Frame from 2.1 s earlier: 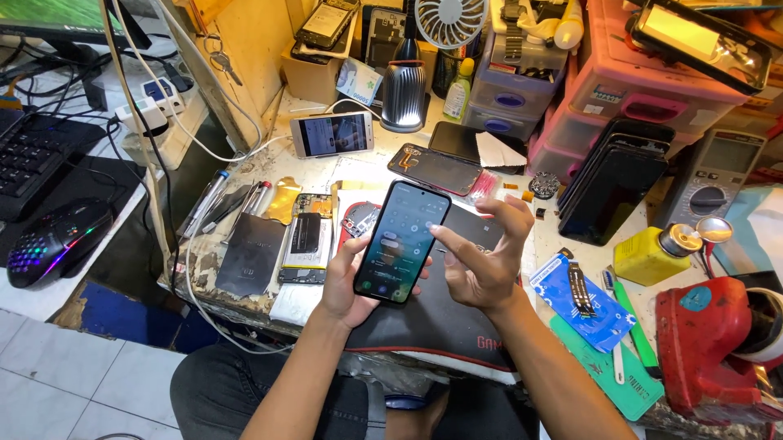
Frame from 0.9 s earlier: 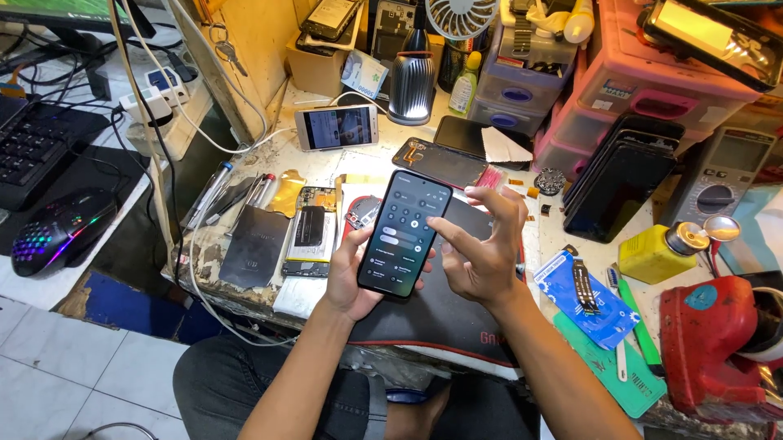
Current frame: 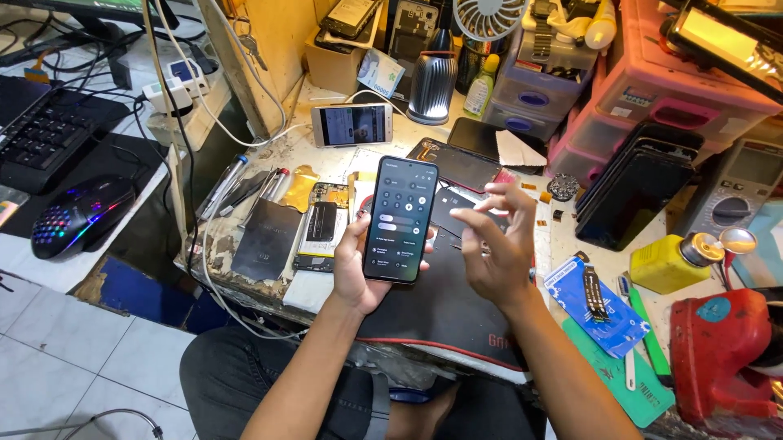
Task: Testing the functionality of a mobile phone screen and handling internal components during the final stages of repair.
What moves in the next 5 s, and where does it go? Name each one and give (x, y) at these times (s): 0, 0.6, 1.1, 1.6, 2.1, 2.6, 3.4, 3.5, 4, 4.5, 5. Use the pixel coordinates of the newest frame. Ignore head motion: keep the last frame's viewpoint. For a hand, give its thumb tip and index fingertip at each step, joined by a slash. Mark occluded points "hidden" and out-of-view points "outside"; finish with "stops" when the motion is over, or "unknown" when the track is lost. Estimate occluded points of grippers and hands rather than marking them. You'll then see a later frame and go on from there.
smartphone with its back removed: (400, 220) (414, 251) (390, 250) (372, 238) (388, 234) (386, 233) (400, 242) (404, 243) (398, 249) (427, 282) (419, 262)
left hand: (370, 215)/(407, 210) (386, 258)/(405, 204) (362, 264)/(381, 202) (335, 247)/(364, 201) (358, 235)/(377, 200) (356, 233)/(381, 206) (369, 239)/(390, 200) (373, 241)/(394, 201) (377, 248)/(390, 200) (422, 318)/(437, 236) (410, 272)/(404, 205)
right hand: (473, 228)/(454, 212) (516, 200)/(505, 195) (462, 260)/(451, 255) (425, 254)/(430, 253) (442, 243)/(420, 225) (439, 245)/(423, 230) (511, 198)/(500, 191) (507, 203)/(494, 196) (513, 214)/(505, 207) (509, 238)/(515, 221) (487, 239)/(506, 216)

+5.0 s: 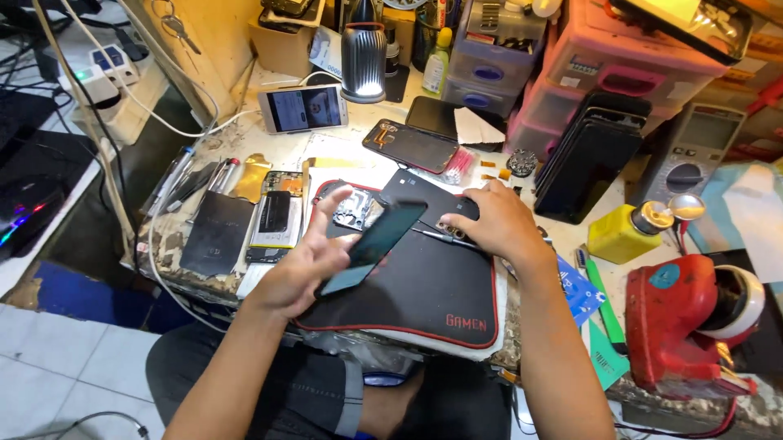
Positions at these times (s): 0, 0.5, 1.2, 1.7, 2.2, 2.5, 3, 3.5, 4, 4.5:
smartphone with its back removed: (371, 248) (362, 223) (341, 194) (338, 195) (368, 238) (379, 273) stops
dark phone back cover: (428, 203) (428, 203) (428, 203) (428, 203) (428, 203) (427, 201) (436, 183) (399, 165) (383, 166) (382, 168)
left hand: (351, 259)/(347, 190) (317, 226)/(338, 177) (292, 205)/(338, 183) (287, 203)/(337, 191) (346, 295)/(339, 207) (370, 307)/(390, 243) (372, 310)/(383, 245) (411, 150)/(407, 138) (408, 164)/(403, 163) (400, 174)/(396, 169)
right hand: (442, 220)/(463, 195) (443, 197)/(458, 170) (372, 288)/(345, 257) (357, 287)/(336, 255) (449, 208)/(463, 188) (440, 226)/(460, 189) (466, 182)/(462, 177) (433, 176)/(426, 168) (424, 186)/(419, 181) (416, 185)/(412, 188)

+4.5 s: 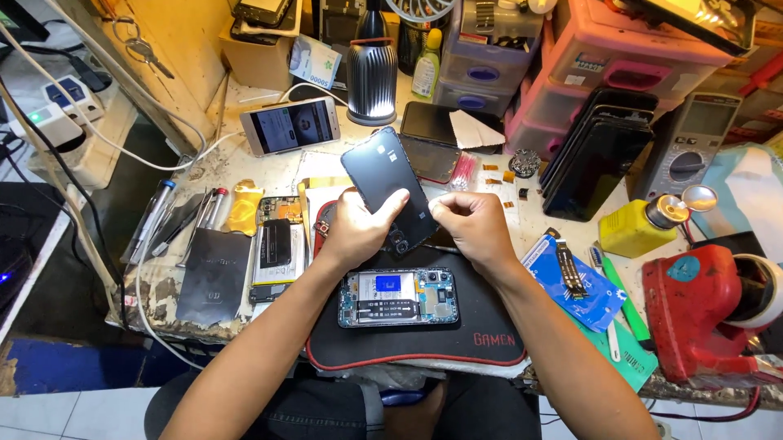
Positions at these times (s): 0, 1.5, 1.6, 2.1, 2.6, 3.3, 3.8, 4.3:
left hand: (409, 195)/(402, 189) (410, 199)/(407, 191) (408, 197)/(404, 189) (407, 199)/(405, 193) (410, 196)/(406, 189) (410, 188)/(408, 182) (406, 186)/(403, 180) (397, 181)/(395, 178)

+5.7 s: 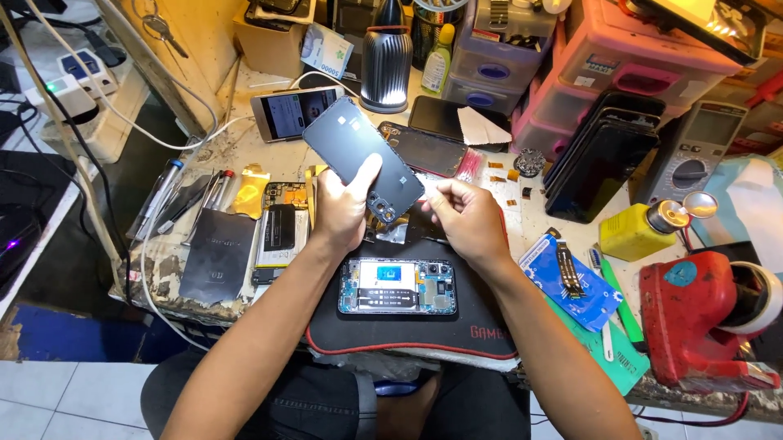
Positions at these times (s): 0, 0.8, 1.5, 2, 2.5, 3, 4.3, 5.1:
left hand: (387, 163)/(385, 148) (414, 181)/(402, 161) (410, 183)/(398, 161) (412, 180)/(400, 161) (414, 178)/(400, 159) (413, 182)/(398, 160) (405, 175)/(394, 156) (401, 174)/(391, 152)

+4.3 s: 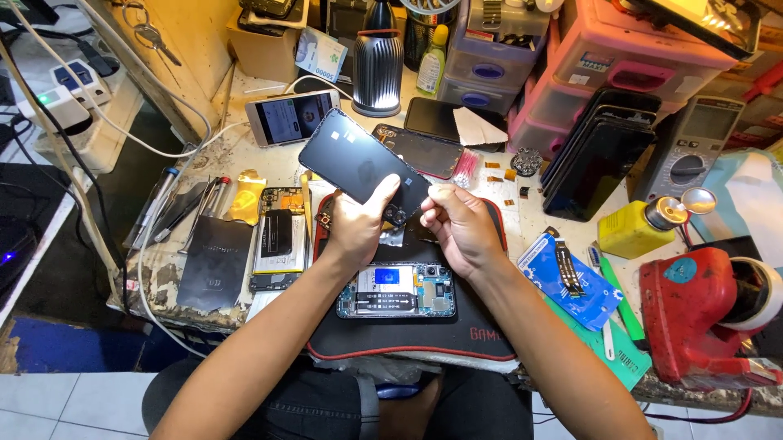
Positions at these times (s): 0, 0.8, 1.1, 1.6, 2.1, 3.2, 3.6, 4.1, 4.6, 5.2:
left hand: (402, 179)/(390, 160) (398, 178)/(387, 156) (396, 178)/(387, 159) (393, 176)/(384, 155) (381, 168)/(370, 152) (397, 177)/(393, 161) (402, 181)/(399, 166) (392, 168)/(383, 161) (395, 171)/(385, 174) (398, 176)/(390, 177)
right hand: (432, 191)/(428, 195) (427, 195)/(428, 193) (431, 192)/(432, 191) (421, 199)/(423, 194) (445, 182)/(441, 200) (435, 180)/(427, 194) (439, 178)/(430, 200) (420, 199)/(419, 205) (420, 212)/(419, 215) (420, 207)/(417, 211)

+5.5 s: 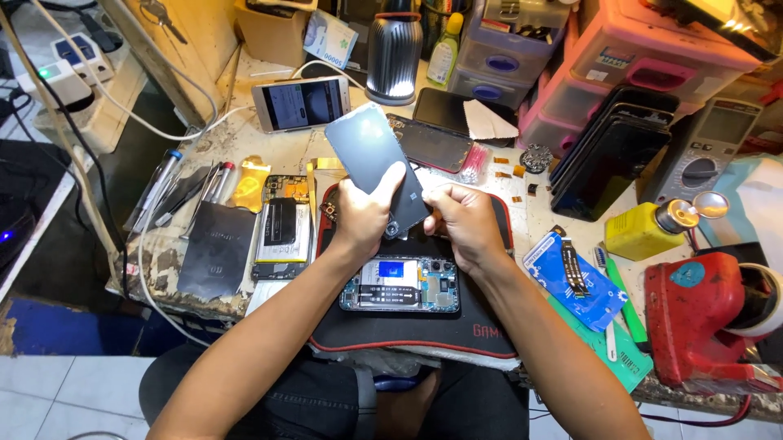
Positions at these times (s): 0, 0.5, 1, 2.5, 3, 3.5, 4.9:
dark phone back cover: (377, 169) (374, 169) (373, 169) (374, 173) (368, 168) (398, 183) (407, 189)
left hand: (408, 167)/(401, 169) (403, 162)/(397, 160) (406, 162)/(393, 155) (403, 161)/(394, 158) (392, 154)/(385, 154) (426, 179)/(405, 179) (436, 187)/(416, 185)
right hand: (428, 199)/(423, 202) (426, 200)/(424, 201) (428, 197)/(424, 200) (424, 190)/(424, 205) (438, 200)/(425, 189) (432, 199)/(427, 195) (433, 196)/(441, 205)

